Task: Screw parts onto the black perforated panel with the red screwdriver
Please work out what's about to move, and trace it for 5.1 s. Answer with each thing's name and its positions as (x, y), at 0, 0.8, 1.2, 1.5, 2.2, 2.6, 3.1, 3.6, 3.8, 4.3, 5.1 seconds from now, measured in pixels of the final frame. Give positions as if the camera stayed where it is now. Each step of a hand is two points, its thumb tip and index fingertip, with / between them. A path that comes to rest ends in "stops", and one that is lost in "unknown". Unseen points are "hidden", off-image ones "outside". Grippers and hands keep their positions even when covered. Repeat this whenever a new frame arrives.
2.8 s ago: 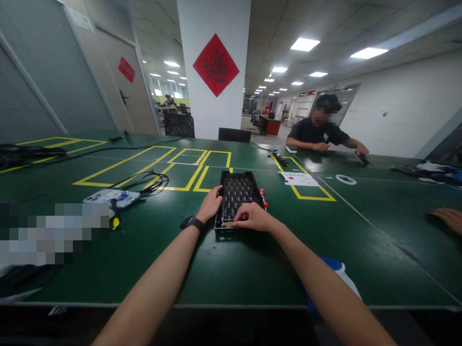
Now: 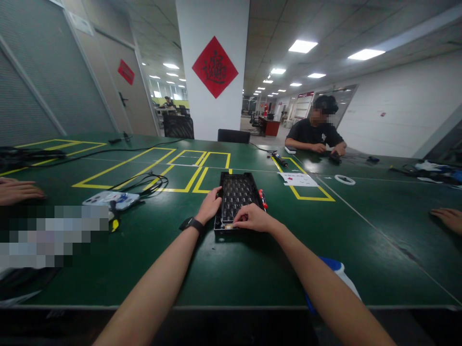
red and black screwdriver: (263, 199) (263, 199) (263, 199) (263, 199) (263, 199) (263, 199) (263, 198) (274, 195) (263, 181) (249, 181) (246, 184)
left hand: (219, 200)/(222, 187) (219, 199)/(222, 187) (219, 199)/(222, 187) (218, 199)/(221, 187) (219, 200)/(222, 187) (219, 200)/(222, 187) (219, 200)/(222, 187) (221, 202)/(225, 189) (222, 201)/(225, 189) (230, 198)/(231, 198) (238, 211)/(234, 213)
right hand: (235, 227)/(234, 225) (231, 204)/(232, 203) (232, 203)/(234, 203) (224, 216)/(226, 213) (225, 223)/(224, 224) (223, 223)/(224, 222) (264, 201)/(268, 199) (269, 188)/(269, 197) (264, 176)/(255, 181) (241, 188)/(240, 186) (243, 193)/(237, 188)

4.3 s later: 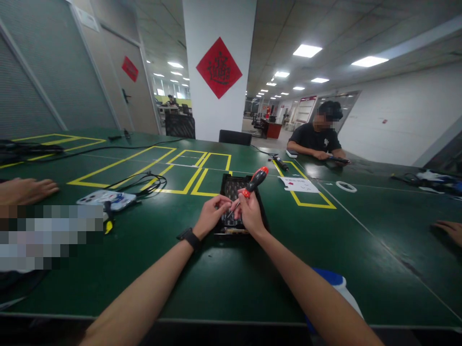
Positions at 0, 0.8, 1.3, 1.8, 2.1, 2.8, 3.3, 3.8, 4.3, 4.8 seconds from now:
left hand: (230, 204)/(231, 204) (237, 218)/(233, 220) (237, 219)/(232, 217) (237, 218)/(234, 217) (237, 219)/(233, 217) (238, 220)/(233, 218) (237, 218)/(234, 217) (234, 218)/(233, 220) (235, 219)/(231, 221) (236, 220)/(229, 222)

